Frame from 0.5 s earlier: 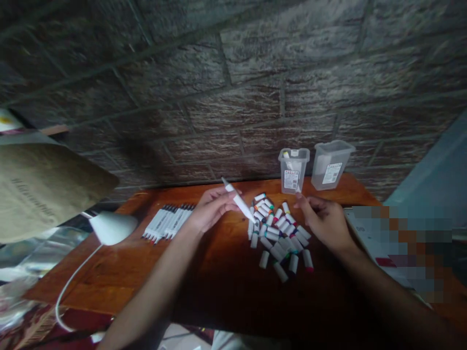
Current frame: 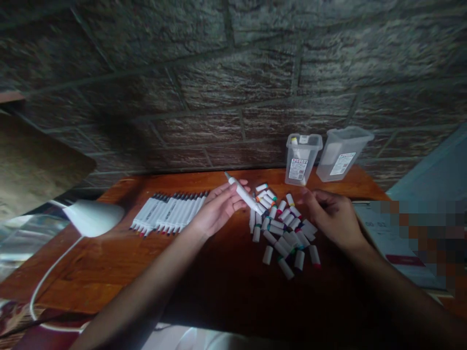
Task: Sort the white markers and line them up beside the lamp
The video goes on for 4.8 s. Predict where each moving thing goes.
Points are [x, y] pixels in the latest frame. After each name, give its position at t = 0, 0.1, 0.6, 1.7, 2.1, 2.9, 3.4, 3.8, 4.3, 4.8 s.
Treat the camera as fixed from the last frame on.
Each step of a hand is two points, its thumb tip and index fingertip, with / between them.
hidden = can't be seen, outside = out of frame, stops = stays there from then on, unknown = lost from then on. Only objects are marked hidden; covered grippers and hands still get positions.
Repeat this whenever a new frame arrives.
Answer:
white dual-tip marker: [244, 195] [246, 196] [243, 195] [270, 227] [300, 222] [273, 232] [268, 230] [268, 231] [267, 233] [284, 211]
left hand: [240, 186]/[247, 181] [239, 186]/[247, 180] [239, 185]/[244, 183] [266, 231]/[275, 220] [266, 218]/[270, 200] [269, 224]/[278, 219] [269, 223]/[261, 220] [268, 225]/[266, 222] [270, 224]/[261, 224] [257, 202]/[261, 206]
right hand: [303, 193]/[300, 208] [302, 194]/[300, 208] [302, 195]/[301, 208] [288, 207]/[280, 227] [291, 203]/[285, 211] [266, 255]/[267, 250] [265, 249]/[256, 247] [267, 250]/[262, 255] [268, 249]/[268, 258] [283, 213]/[274, 224]

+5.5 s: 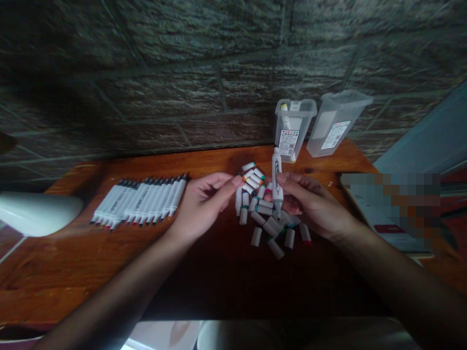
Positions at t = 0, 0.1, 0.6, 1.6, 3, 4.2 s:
white dual-tip marker: [277, 181] [278, 180] [278, 183] [280, 183] [272, 190] [290, 173]
white dual-tip marker: [239, 198] [239, 198] [239, 198] [245, 192] hidden [243, 184]
left hand: [241, 181]/[241, 190] [239, 181]/[236, 188] [241, 198]/[234, 203] [252, 190]/[250, 190] [261, 211]/[261, 211] [247, 190]/[244, 193]
right hand: [278, 176]/[272, 189] [277, 177]/[271, 189] [277, 183]/[270, 194] [278, 186]/[269, 188] [268, 198]/[268, 202] [286, 177]/[283, 187]

